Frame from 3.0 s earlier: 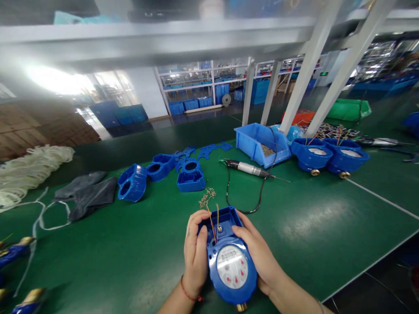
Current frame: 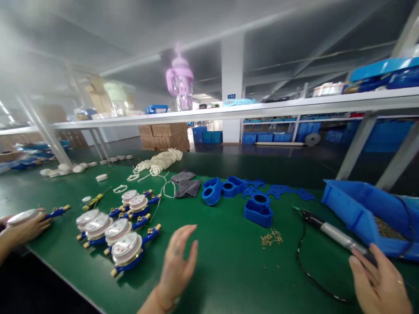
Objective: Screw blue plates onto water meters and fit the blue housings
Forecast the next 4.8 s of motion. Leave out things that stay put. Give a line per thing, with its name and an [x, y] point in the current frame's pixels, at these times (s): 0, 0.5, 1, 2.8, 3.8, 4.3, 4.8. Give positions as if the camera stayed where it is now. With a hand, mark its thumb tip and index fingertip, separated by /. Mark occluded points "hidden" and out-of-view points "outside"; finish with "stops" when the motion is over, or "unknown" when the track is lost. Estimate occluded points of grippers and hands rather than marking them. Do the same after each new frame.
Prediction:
water meter with white dial: [128, 250] [133, 247] [207, 285] outside outside outside outside
water meter with white dial: [118, 233] [118, 233] [118, 233] [179, 291] outside outside outside
left hand: [195, 245]/[197, 229] [137, 237]/[142, 229] [210, 278]/[215, 270] [198, 301]/[198, 283] outside unknown
right hand: [353, 257]/[372, 243] [344, 254]/[368, 246] [343, 253]/[364, 246] outside outside [297, 244]/[293, 232] [262, 212]/[262, 207]

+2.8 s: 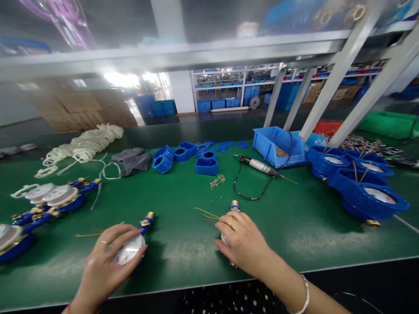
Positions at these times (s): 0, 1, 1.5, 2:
water meter with white dial: [232, 234] [262, 236] [265, 232] [265, 232]
water meter with white dial: [129, 249] [205, 236] stops
left hand: [150, 246]/[148, 235] [219, 242]/[217, 228] unknown
right hand: [217, 241]/[215, 229] [249, 245]/[245, 229] [228, 177]/[227, 170] [207, 165]/[207, 162]

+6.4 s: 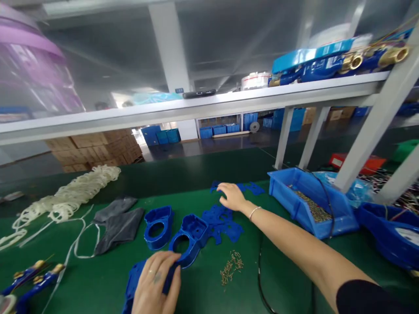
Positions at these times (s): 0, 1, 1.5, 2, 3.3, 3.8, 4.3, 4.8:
blue plastic housing: [143, 286] [147, 295] stops
blue notched plate: [216, 187] [214, 190] [214, 206] [213, 193] outside outside outside outside
blue notched plate: hidden [200, 281] [202, 268] stops
left hand: [178, 274]/[181, 261] [190, 267]/[193, 267] [187, 295]/[203, 291] outside outside outside unknown
right hand: [221, 201]/[220, 192] [212, 196]/[213, 191] [214, 206]/[214, 200] [214, 193]/[215, 192] outside outside outside outside

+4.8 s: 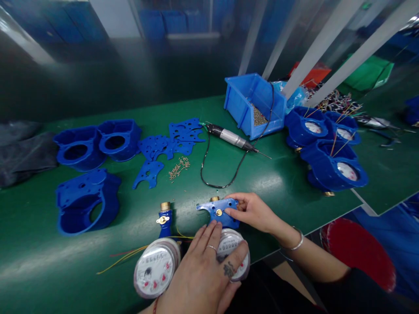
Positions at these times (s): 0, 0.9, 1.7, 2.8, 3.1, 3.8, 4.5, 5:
electric screwdriver: [231, 137] [224, 132] [284, 122] [222, 152] [225, 151] [216, 153] [304, 163] hidden
left hand: [235, 280]/[247, 246] [206, 278]/[215, 253] [173, 187]/[170, 189] [177, 197]/[172, 194] [182, 193]/[177, 190] [123, 223]/[119, 237] [172, 203]/[189, 212] [183, 209]/[186, 231]
right hand: [225, 212]/[222, 206] [221, 134]/[224, 128] [271, 133]/[264, 122] [207, 157]/[208, 152] [211, 156]/[210, 151] [202, 157]/[202, 151] unknown

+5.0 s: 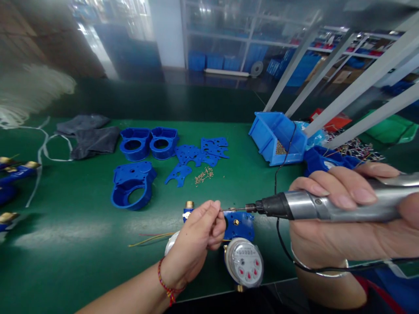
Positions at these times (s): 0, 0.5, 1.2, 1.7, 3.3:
electric screwdriver: [350, 201] [336, 211] [316, 224] [306, 218] [294, 213]
left hand: [226, 201]/[220, 222] [237, 253]/[235, 277] [274, 275]/[268, 282] [275, 277]/[267, 283] [277, 278]/[268, 284]

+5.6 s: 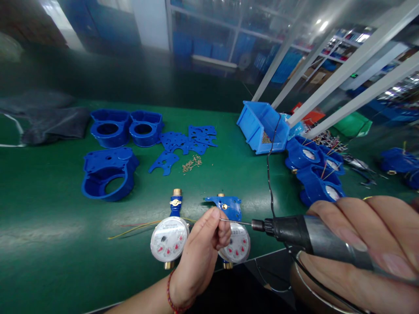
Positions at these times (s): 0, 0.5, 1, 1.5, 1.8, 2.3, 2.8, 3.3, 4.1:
water meter with white dial: [234, 242] [234, 242] [234, 240] [229, 236] [228, 236] [229, 235] [229, 235] [228, 235] [232, 235]
electric screwdriver: hidden hidden [352, 222] [305, 195] [293, 193] [277, 190] [276, 188] [269, 184] [404, 221]
left hand: [220, 208]/[221, 233] [225, 211]/[222, 237] [240, 253]/[243, 255] [254, 251]/[258, 247] [253, 249]/[259, 250] [254, 248]/[257, 250] [256, 249]/[254, 246] [256, 250]/[254, 245] [256, 260]/[254, 239]

